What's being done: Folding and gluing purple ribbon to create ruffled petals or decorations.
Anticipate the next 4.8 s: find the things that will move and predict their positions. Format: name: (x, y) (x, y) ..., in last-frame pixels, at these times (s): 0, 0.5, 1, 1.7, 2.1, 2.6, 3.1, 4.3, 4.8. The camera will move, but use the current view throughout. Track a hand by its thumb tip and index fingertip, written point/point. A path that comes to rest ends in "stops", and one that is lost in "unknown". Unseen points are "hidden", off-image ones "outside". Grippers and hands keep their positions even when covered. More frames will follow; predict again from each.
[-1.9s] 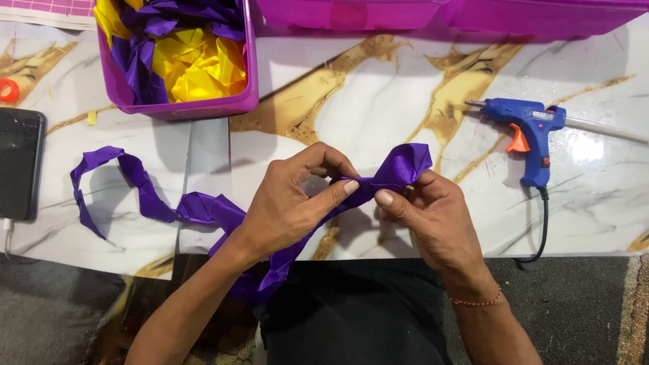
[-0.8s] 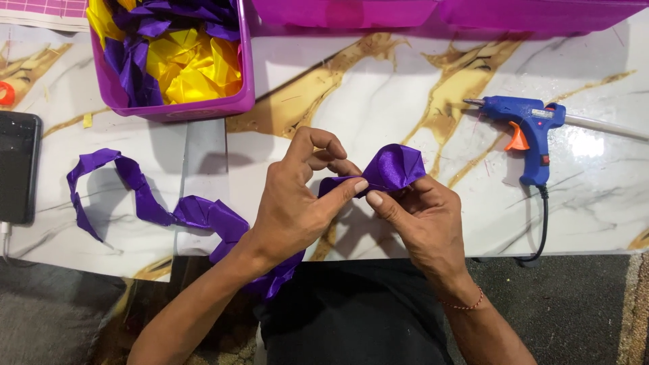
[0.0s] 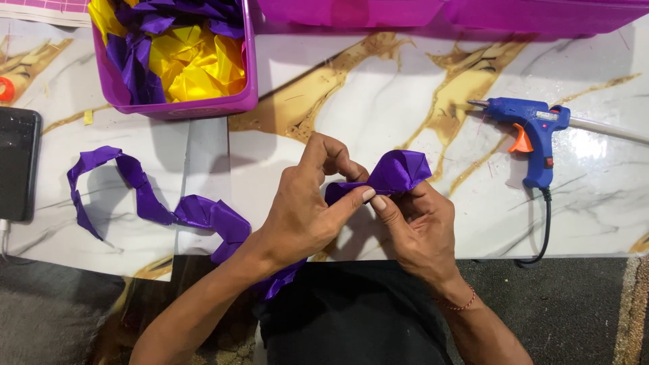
left hand: (371, 190)/(349, 169) (360, 180)/(329, 164) (365, 185)/(330, 172) (366, 186)/(337, 165) (366, 185)/(341, 167) (369, 188)/(340, 174) (367, 185)/(334, 170) (343, 195)/(327, 176) (327, 201)/(328, 190)
right hand: (375, 198)/(378, 185) (384, 194)/(383, 186) (374, 196)/(374, 177) (373, 195)/(375, 169) (374, 196)/(379, 184) (375, 194)/(379, 179) (375, 194)/(377, 180) (384, 182)/(400, 147) (365, 184)/(369, 171)

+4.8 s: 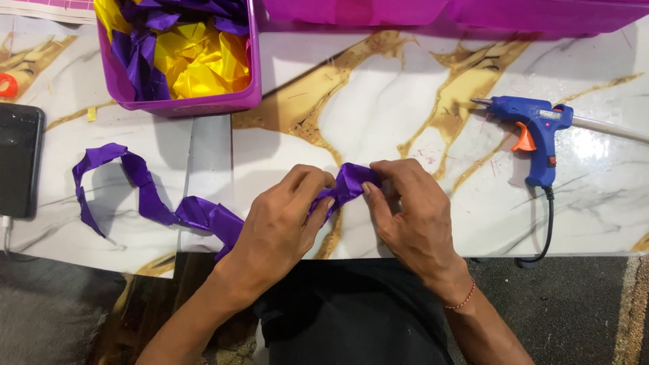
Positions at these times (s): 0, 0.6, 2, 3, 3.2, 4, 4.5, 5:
blue hot glue gun: (535, 120) (535, 120) (543, 117) (452, 184) (446, 188) (438, 197) stops
left hand: (330, 199)/(331, 188) (338, 196)/(349, 174) (335, 201)/(362, 186) (334, 199)/(359, 186) stops
right hand: (367, 181)/(371, 168) (368, 188)/(368, 176) (556, 151)/(572, 139) (454, 200)/(470, 179) (442, 207)/(449, 186) (436, 216)/(445, 202) (436, 217)/(446, 200) (434, 218)/(445, 197)

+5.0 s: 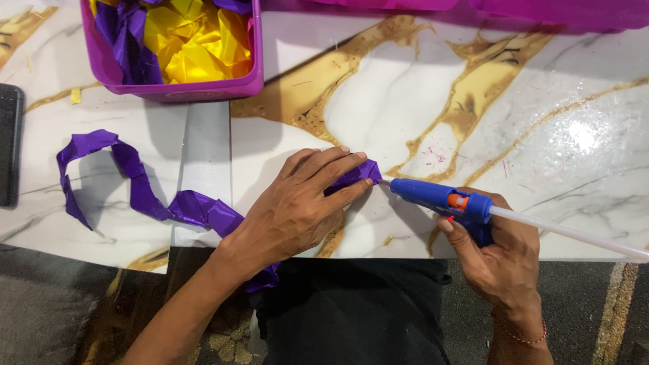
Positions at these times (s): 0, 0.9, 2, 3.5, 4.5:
blue hot glue gun: (450, 203) (450, 202) (446, 189) (446, 193) (447, 200)
right hand: (445, 219)/(457, 197) (444, 218)/(454, 199) (439, 204)/(452, 181) (439, 208)/(451, 185) (439, 216)/(454, 191)

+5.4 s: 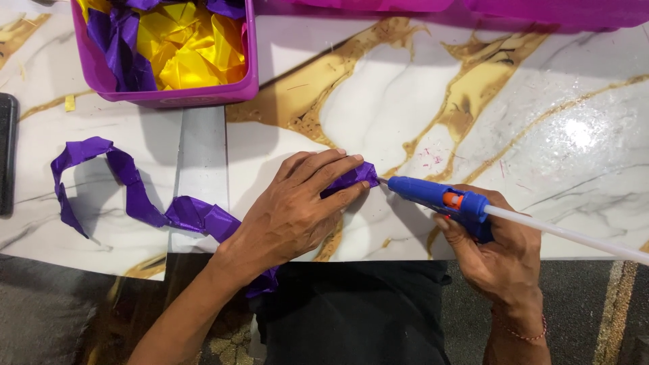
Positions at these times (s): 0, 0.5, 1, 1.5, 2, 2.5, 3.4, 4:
right hand: (440, 217)/(456, 195) (439, 215)/(454, 192) (433, 213)/(446, 187) (436, 205)/(449, 183) (434, 218)/(448, 192) (436, 216)/(449, 189) (434, 218)/(447, 190) (440, 222)/(452, 199)

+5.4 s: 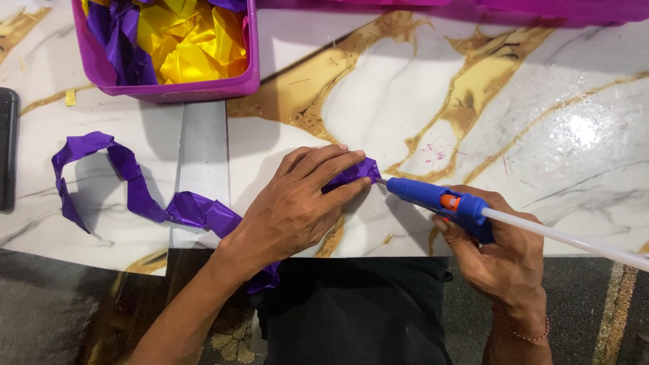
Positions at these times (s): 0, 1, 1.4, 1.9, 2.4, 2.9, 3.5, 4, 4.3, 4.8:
blue hot glue gun: (446, 203) (443, 195) (444, 191) (442, 190) (440, 190) (448, 202) (446, 188) (449, 200) (442, 190) (448, 203)
right hand: (437, 220)/(450, 194) (435, 213)/(449, 184) (435, 209)/(450, 182) (434, 209)/(448, 181) (433, 208)/(443, 182) (438, 220)/(452, 194) (436, 206)/(450, 178) (439, 218)/(454, 193) (434, 208)/(449, 181) (439, 220)/(452, 195)

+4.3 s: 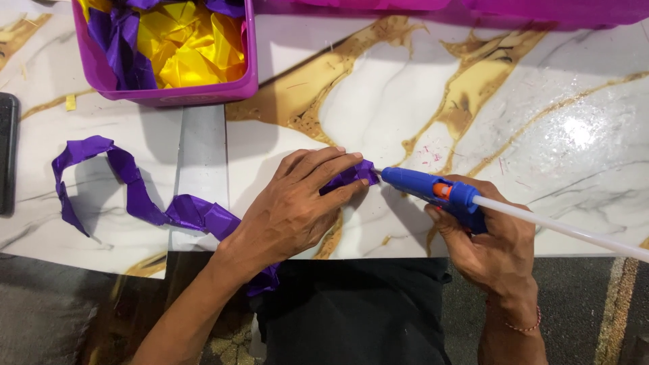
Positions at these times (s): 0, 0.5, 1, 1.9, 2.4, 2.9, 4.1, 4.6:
blue hot glue gun: (439, 192) (445, 204) (568, 124) (546, 95) stops
right hand: (431, 209)/(445, 182) (436, 221)/(449, 196) (551, 156)/(555, 149) (545, 101)/(574, 86) outside outside (396, 164)/(416, 125) (392, 164)/(413, 123)

